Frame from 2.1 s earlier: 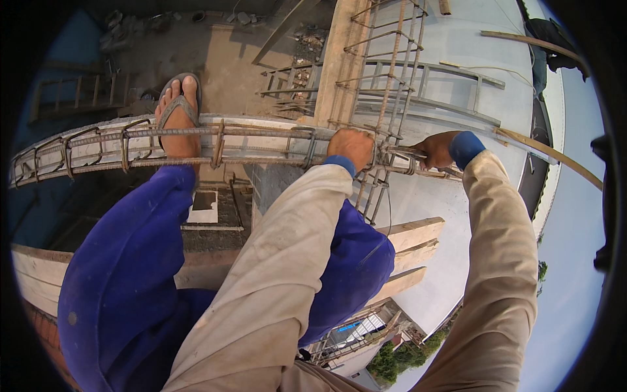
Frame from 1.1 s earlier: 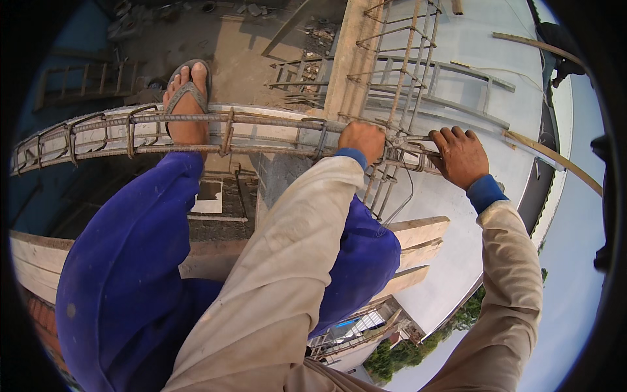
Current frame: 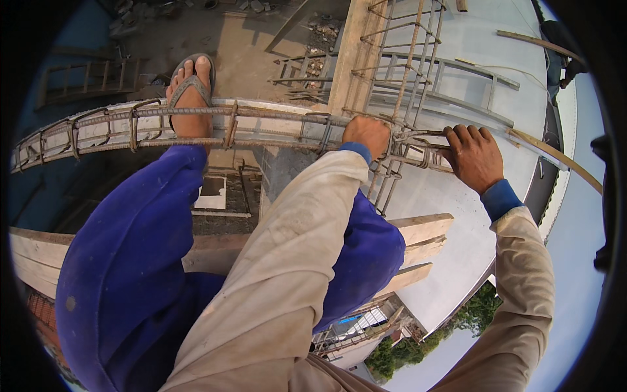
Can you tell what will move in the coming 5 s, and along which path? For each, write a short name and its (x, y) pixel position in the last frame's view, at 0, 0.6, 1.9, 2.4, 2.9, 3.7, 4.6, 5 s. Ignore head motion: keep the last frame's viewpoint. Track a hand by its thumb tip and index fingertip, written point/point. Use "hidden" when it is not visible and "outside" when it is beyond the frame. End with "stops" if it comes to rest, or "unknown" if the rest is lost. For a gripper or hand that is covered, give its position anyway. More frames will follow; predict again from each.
metal tying pincers: (429, 139) (424, 161) (444, 173) (447, 155) (445, 175) (394, 175) (449, 298) (385, 147)
short piece of tie wire: hidden (402, 202) hidden hidden hidden (416, 240) hidden hidden
left hand: (378, 137)/(376, 138) (397, 147)/(384, 152) (411, 127)/(421, 138) (417, 130)/(421, 131) (414, 136)/(420, 140) (386, 144)/(391, 155) (540, 280)/(532, 263) unknown
right hand: (446, 147)/(451, 130) (431, 161)/(443, 178) (447, 161)/(446, 193) (455, 165)/(457, 144) (453, 161)/(447, 186) (416, 200)/(404, 204) (445, 308)/(438, 296) (384, 153)/(382, 149)

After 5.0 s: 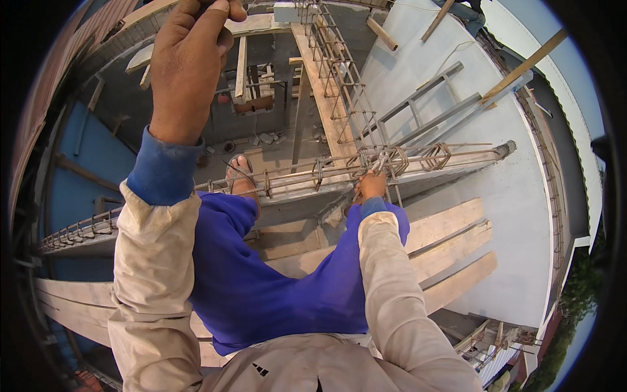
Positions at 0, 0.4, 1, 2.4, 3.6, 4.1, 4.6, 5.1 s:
short piece of tie wire: (315, 48) (196, 34) hidden hidden (308, 274) (308, 246) (296, 227) (295, 229)
left hand: (221, 2)/outside (189, 53)/(200, 38) (198, 52)/(207, 43) (353, 229)/(345, 221) (296, 274)/(290, 273) (282, 233)/(280, 233) (258, 225)/(254, 217) (280, 227)/(276, 231)
right hand: (370, 170)/(370, 170) (366, 169)/(376, 164) (366, 174)/(375, 162) (407, 228)/(388, 208) (324, 279)/(319, 278) (331, 257)/(328, 254) (318, 232)/(318, 228) (315, 235)/(314, 233)

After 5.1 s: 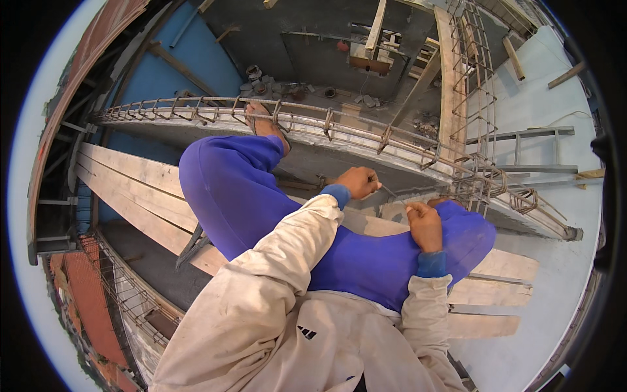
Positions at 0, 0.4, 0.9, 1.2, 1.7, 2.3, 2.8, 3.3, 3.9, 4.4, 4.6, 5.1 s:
short piece of tie wire: (393, 194) (391, 188) (374, 186) (372, 179) hidden hidden hidden hidden hidden (364, 171) (368, 179) (371, 175)
left hand: (380, 185)/(373, 187) (375, 180)/(370, 184) (325, 150)/(322, 143) (326, 146)/(325, 141) (327, 153)/(324, 146) (314, 146)/(317, 134) (318, 150)/(320, 126) (339, 159)/(340, 135) (362, 171)/(365, 152) (357, 176)/(357, 163) (359, 170)/(355, 161) (361, 170)/(353, 170)
right hand: (410, 209)/(409, 206) (410, 198)/(406, 194) (386, 181)/(383, 178) (380, 175)/(378, 174) (364, 157)/(362, 156) (396, 188)/(392, 181) (397, 187)/(394, 181) (383, 176)/(378, 170) (369, 178)/(366, 175) (372, 186)/(368, 182) (379, 192)/(376, 187) (380, 177)/(376, 176)

